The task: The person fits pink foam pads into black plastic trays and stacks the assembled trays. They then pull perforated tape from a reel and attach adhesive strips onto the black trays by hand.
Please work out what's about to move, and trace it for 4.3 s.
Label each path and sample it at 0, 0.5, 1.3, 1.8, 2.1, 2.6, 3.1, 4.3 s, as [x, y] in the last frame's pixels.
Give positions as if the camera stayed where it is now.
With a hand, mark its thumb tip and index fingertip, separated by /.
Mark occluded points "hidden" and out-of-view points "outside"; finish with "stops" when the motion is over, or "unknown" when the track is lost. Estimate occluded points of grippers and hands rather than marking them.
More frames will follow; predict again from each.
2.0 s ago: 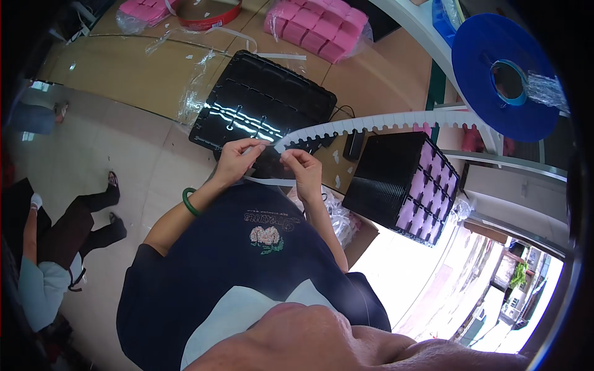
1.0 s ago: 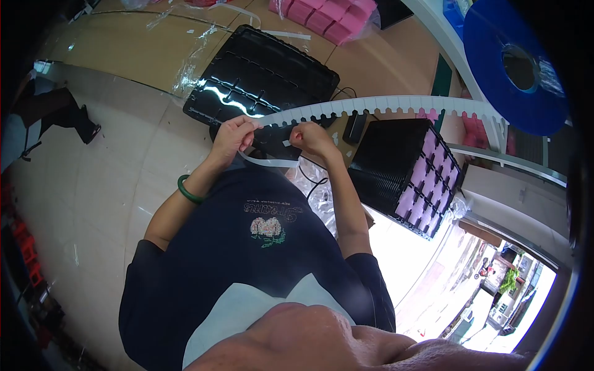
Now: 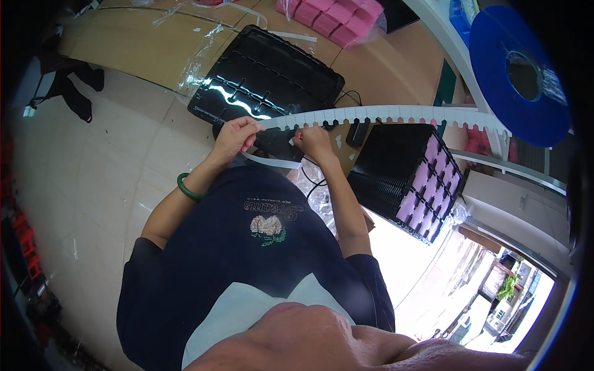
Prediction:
white perforated tape strip: [371, 113] [376, 117] [381, 119] [386, 122] [383, 121] [381, 123] [384, 126] [386, 102]
left hand: [260, 127]/[261, 132] [264, 131]/[265, 136] [269, 131]/[269, 137] [275, 134]/[275, 139] [273, 135]/[273, 140] [269, 136]/[268, 142] [280, 141]/[283, 141] [265, 126]/[266, 125]
right hand: [296, 140]/[301, 138] [297, 139]/[299, 138] [296, 143]/[298, 142] [294, 145]/[297, 145] [294, 139]/[298, 138] [308, 155]/[310, 153] [341, 187]/[344, 184] [294, 124]/[290, 123]

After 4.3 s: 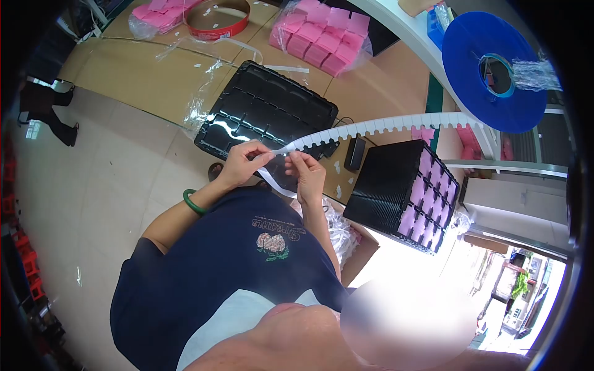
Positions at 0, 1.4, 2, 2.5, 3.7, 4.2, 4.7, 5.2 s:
pink foam pad sheet: hidden hidden hidden hidden hidden [320, 29] [318, 28] [299, 85]
white perforated tape strip: [376, 125] [350, 147] [350, 148] [286, 161] [414, 134] stops
small white adhesive tab: [286, 152] [217, 132] hidden hidden hidden hidden hidden hidden
left hand: [269, 157]/[270, 156] [238, 168]/[237, 170] [239, 165]/[240, 167] [244, 166]/[244, 168] [274, 147]/[280, 142] [230, 107]/[236, 106] [297, 33]/[304, 51] [280, 82]/[276, 92]
right hand: [295, 154]/[291, 154] [219, 127]/[221, 126] [218, 131]/[221, 129] [217, 135]/[220, 134] [329, 68]/[332, 65] [327, 43]/[329, 43] [338, 52]/[340, 49] [324, 127]/[325, 122]

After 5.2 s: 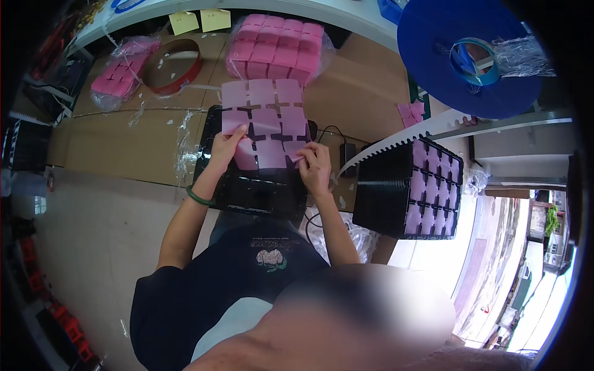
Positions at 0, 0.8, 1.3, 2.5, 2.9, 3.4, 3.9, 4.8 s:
pink foam pad sheet: [265, 123] [256, 150] [260, 153] stops
left hand: [245, 127]/[246, 136] [209, 166]/[206, 163] [210, 176]/[205, 165] [216, 131]/[222, 124] [215, 129]/[218, 122] [211, 127]/[216, 117] [206, 189]/[214, 180] [198, 198]/[206, 189]
right hand: [303, 157]/[301, 153] [278, 200]/[278, 190] [281, 204]/[279, 197] [301, 146]/[292, 137] [306, 146]/[300, 136] [299, 144]/[302, 137] [295, 205]/[287, 194] [290, 214]/[287, 199]

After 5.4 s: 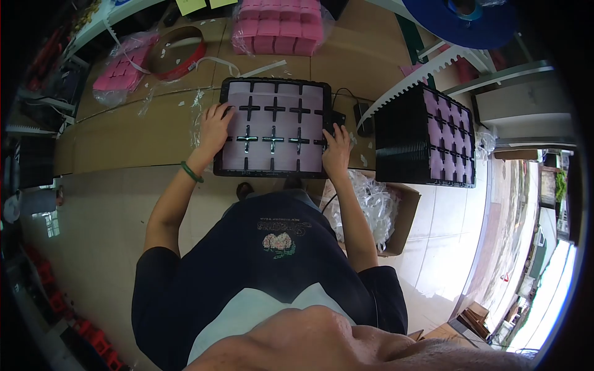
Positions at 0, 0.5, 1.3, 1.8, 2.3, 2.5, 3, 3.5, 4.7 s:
left hand: [224, 121]/[231, 110] [222, 90]/[227, 82] [234, 88]/[234, 84] [241, 89]/[240, 87] [241, 88]/[241, 84] [240, 90]/[241, 84] [243, 88]/[244, 86] [236, 90]/[240, 85] [235, 89]/[238, 81]
right hand: [329, 145]/[324, 133] [342, 162]/[338, 150] [336, 160]/[332, 152] [341, 169]/[338, 162] [339, 170]/[336, 163] [339, 170]/[335, 164] [333, 176]/[332, 170] [339, 177]/[337, 170] [341, 179]/[339, 174]

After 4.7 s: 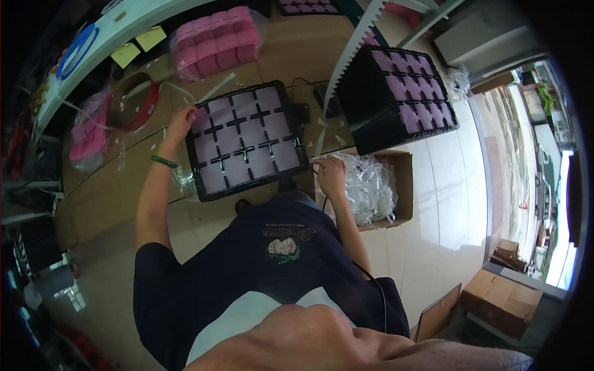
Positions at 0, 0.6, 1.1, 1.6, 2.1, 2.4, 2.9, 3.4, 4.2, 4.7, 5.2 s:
black plastic tray: [244, 139] [244, 139] [244, 139] [244, 139] [244, 139] [244, 139] [242, 140] [246, 128] [415, 100] [411, 94] [414, 88]
pink foam pad sheet: [244, 138] [244, 138] [244, 138] [244, 138] [244, 138] [244, 138] [242, 139] [246, 128] [415, 98] [412, 93] [415, 87]
white perforated tape strip: [349, 54] [349, 54] [349, 54] [349, 54] [349, 54] [349, 54] [349, 54] [349, 54] [349, 54] [349, 54] [343, 39]
left hand: [193, 117]/[194, 109] [192, 118]/[193, 112] [193, 120]/[195, 112] [191, 122]/[197, 110] [194, 131]/[197, 121] [191, 131]/[191, 121] [187, 158]/[188, 156] [180, 156]/[178, 147] [388, 91]/[375, 79] [392, 94]/[375, 79] [326, 104]/[319, 99]
right hand: [320, 166]/[316, 162] [320, 166]/[315, 161] [315, 162]/[310, 158] [316, 164]/[311, 160] [316, 163]/[311, 159] [317, 159]/[312, 155] [296, 129]/[297, 126] [318, 133]/[320, 126] [456, 105]/[453, 111] [448, 91]/[447, 94] [384, 109]/[383, 98]

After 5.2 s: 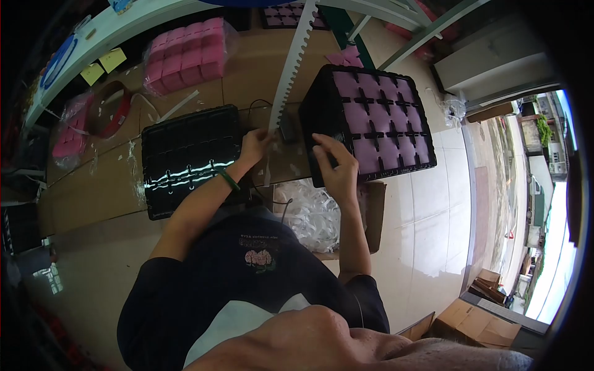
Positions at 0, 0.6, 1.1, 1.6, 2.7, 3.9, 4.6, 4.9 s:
white perforated tape strip: [293, 60] [265, 83] [282, 108] [276, 109] [277, 107] [247, 97] [201, 130] [193, 134]
small white adhesive tab: hidden [252, 147] [221, 125] [220, 124] hidden hidden hidden hidden
small white adhesive tab: hidden hidden hidden hidden hidden [235, 151] [153, 143] [153, 144]
left hand: [272, 133]/[267, 127] [229, 161]/[233, 162] [233, 204]/[238, 203] [226, 198]/[231, 199] [227, 198]/[229, 201] [203, 179]/[210, 180] [178, 202]/[186, 202] [175, 197]/[182, 201]
right hand: [319, 149]/[320, 135] [256, 147]/[257, 146] [223, 120]/[225, 118] [222, 120]/[223, 118] [220, 126]/[223, 125] [241, 151]/[242, 149] [151, 139]/[153, 137] [152, 138]/[153, 136]

